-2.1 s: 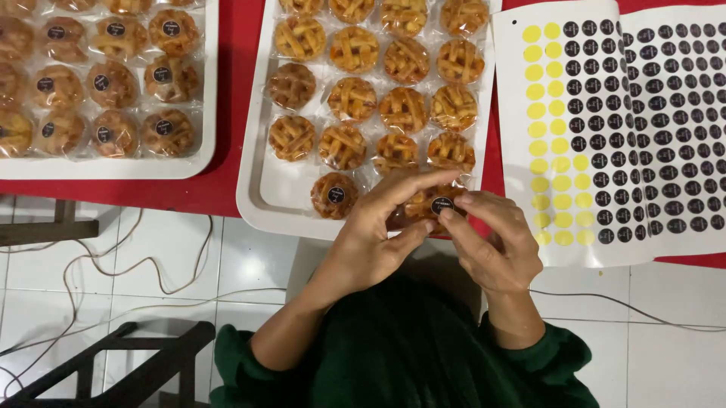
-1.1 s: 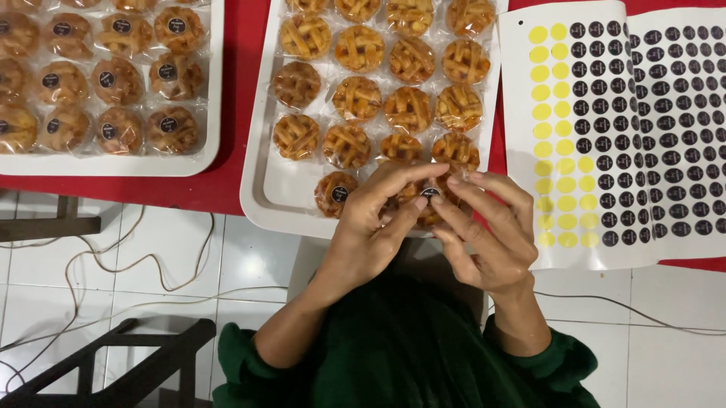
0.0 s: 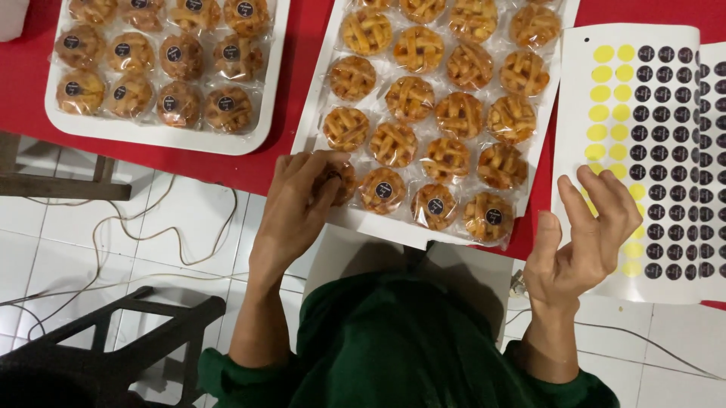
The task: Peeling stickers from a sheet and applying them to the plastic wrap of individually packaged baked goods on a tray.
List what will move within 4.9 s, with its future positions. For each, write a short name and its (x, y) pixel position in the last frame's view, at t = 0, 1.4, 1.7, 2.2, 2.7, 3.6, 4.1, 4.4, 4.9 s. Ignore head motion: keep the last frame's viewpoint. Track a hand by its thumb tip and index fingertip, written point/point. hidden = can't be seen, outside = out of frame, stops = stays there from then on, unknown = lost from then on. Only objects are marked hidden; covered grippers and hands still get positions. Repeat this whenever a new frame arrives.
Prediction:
sheet of round stickers: (649, 164) (649, 164) outside outside outside outside (713, 157) stops
round black sticker: hidden hidden hidden (675, 205) (681, 209) (706, 209) (657, 178) (658, 177) (648, 182)
left hand: (332, 179)/(348, 158) (630, 235)/(574, 173) (624, 228)/(607, 215) (639, 233)/(639, 226) (641, 236)/(644, 229) (643, 226)/(602, 154) (471, 158)/(471, 118) (352, 132)/(326, 99) (360, 144)/(342, 108)
right hand: (552, 209)/(563, 183) (700, 203)/(723, 184) (639, 225)/(692, 191) (657, 212)/(673, 206) (674, 212)/(679, 212) outside/(719, 212) (684, 177)/(670, 185) (684, 175)/(672, 181) (671, 180)/(665, 190)

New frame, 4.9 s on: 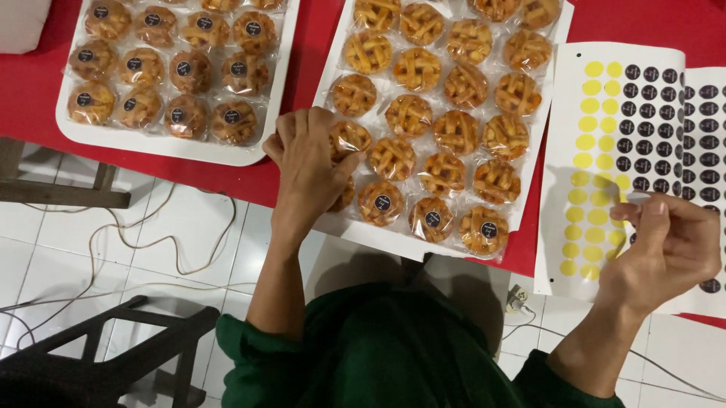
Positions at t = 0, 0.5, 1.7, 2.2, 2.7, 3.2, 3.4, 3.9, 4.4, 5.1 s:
wrapped lattice pie: (348, 141) (354, 126) (504, 198) (497, 199) (496, 200) (490, 199) (483, 200) (342, 135) (353, 144) (353, 144)
round black sticker: (639, 197) (621, 201) (509, 201) (502, 203) (501, 205) (495, 198) (488, 199) (343, 133) (350, 137) (361, 142)
left hand: (363, 157)/(347, 122) (363, 126)/(346, 73) (493, 218)/(530, 162) (492, 221)/(529, 163) (486, 224)/(527, 169) (494, 220)/(514, 163) (495, 221)/(506, 164) (349, 135)/(347, 102) (351, 134)/(364, 103) (565, 320)/(570, 286)
right hand: (660, 196)/(655, 205) (641, 203)/(638, 200) (510, 216)/(521, 209) (507, 217)/(511, 209) (506, 221)/(509, 209) (508, 246)/(517, 177) (501, 250)/(501, 183) (564, 212)/(580, 172) (636, 204)/(652, 173) (694, 218)/(716, 196)

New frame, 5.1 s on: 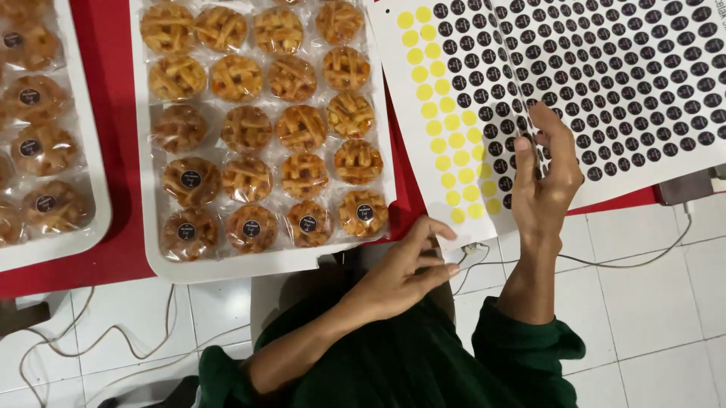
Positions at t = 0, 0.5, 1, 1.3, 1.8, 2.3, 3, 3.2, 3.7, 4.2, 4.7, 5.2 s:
sheet of round stickers: (561, 96) (569, 109) (576, 121) (577, 120) (575, 122) (582, 121) (586, 119) (587, 116) (582, 111) (489, 134) stops
round black sticker: hidden hidden (501, 144) (508, 149) (509, 149) (508, 146) (507, 145) (507, 145) (532, 136) (506, 136) (511, 132) (514, 142)
left hand: (456, 271)/(454, 236) (496, 155)/(481, 148) (490, 185)/(483, 167) (493, 189)/(489, 168) (492, 187)/(491, 171) (489, 187)/(487, 171) (486, 192)/(473, 165) (487, 190)/(474, 161) (473, 177)/(446, 130) (448, 189)/(462, 148) (239, 183)/(217, 170) (243, 192)/(223, 178)
right hand: (528, 135)/(535, 109) (508, 174)/(528, 135) (505, 157)/(510, 144) (504, 157)/(510, 151) (513, 149)/(509, 155) (517, 148)/(510, 144) (502, 152)/(508, 147) (505, 152)/(508, 150) (552, 131)/(541, 136) (519, 129)/(521, 136) (527, 126)/(522, 128) (532, 136)/(530, 136)

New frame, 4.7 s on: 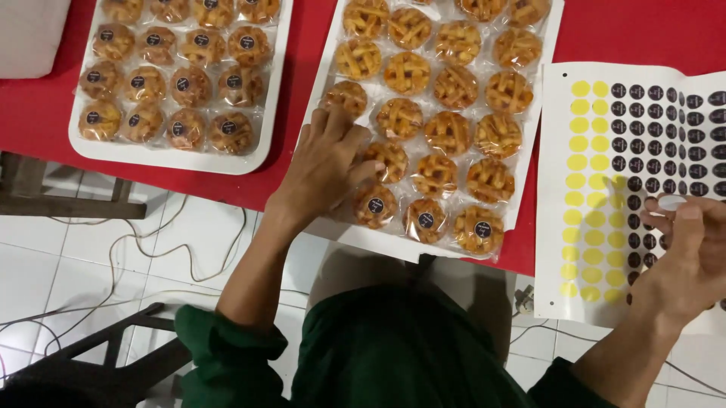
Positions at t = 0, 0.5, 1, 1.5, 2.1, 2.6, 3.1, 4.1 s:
wrapped lattice pie: (386, 161) (388, 163) (463, 160) (529, 202) (524, 203) (509, 200) (493, 189) (391, 163)
round black sticker: (670, 203) (674, 213) (603, 212) (536, 214) (530, 211) (516, 201) (491, 190) hidden
left hand: (379, 163)/(362, 145) (381, 172)/(373, 154) (462, 166)/(482, 131) (530, 218)/(557, 173) (517, 217)/(553, 175) (512, 195)/(534, 162) (496, 202)/(511, 155) (395, 153)/(391, 151)
right hand: (695, 202)/(685, 202) (700, 214)/(697, 214) (615, 222)/(618, 221) (542, 224)/(542, 222) (538, 221)/(536, 216) (515, 236)/(539, 187) (488, 237)/(502, 177) (630, 204)/(661, 178)

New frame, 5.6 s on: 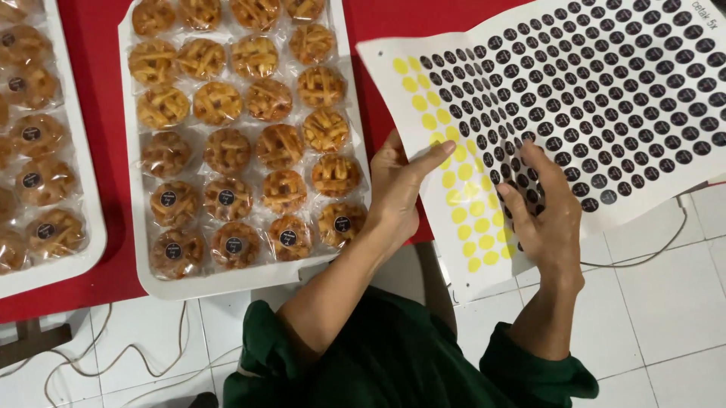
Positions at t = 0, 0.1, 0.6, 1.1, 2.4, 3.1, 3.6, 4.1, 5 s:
sheet of round stickers: (550, 127) (552, 126) (558, 128) (560, 127) (470, 136) stops
wrapped lattice pie: (284, 190) (284, 190) (284, 190) (284, 190) (284, 190) (284, 190) (289, 194) (283, 193) (317, 208)
round black sticker: hidden hidden (487, 154) (493, 158) (458, 138) (452, 144) (421, 166) (392, 172) (328, 215)
left hand: (458, 146)/(432, 127) (457, 154)/(435, 140) (470, 170)/(455, 155) (483, 174)/(473, 154) (319, 182)/(315, 163) (299, 202)/(273, 174) (286, 206)/(278, 174) (283, 202)/(285, 181) (305, 194)/(329, 178)
right hand: (502, 186)/(527, 143) (504, 190)/(523, 152) (483, 165)/(491, 154) (494, 156)/(491, 162) (472, 130)/(471, 136) (464, 134)/(459, 142) (433, 159)/(432, 160) (400, 171)/(400, 174) (334, 224)/(328, 223)

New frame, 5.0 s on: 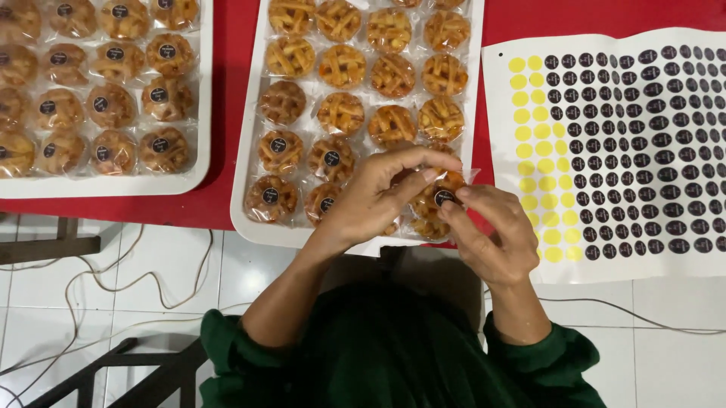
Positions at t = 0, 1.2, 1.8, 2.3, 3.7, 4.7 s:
sheet of round stickers: (615, 156) (615, 156) (615, 156) (615, 156) (704, 165) (695, 161)
wrapped lattice pie: (437, 189) (423, 184) (401, 170) (395, 165) hidden (390, 159)
round black sticker: (444, 198) hidden (402, 169) hidden hidden (391, 162)
left hand: (430, 173)/(463, 163) (425, 178)/(448, 154) (402, 174)/(416, 143) (394, 173)/(413, 149) (561, 26)/outside (533, 142)/(521, 120)
right hand: (448, 209)/(441, 207) (423, 210)/(425, 192) (468, 176)/(485, 134) (476, 171)/(478, 149) (565, 169)/(592, 139) (599, 146)/(607, 143)

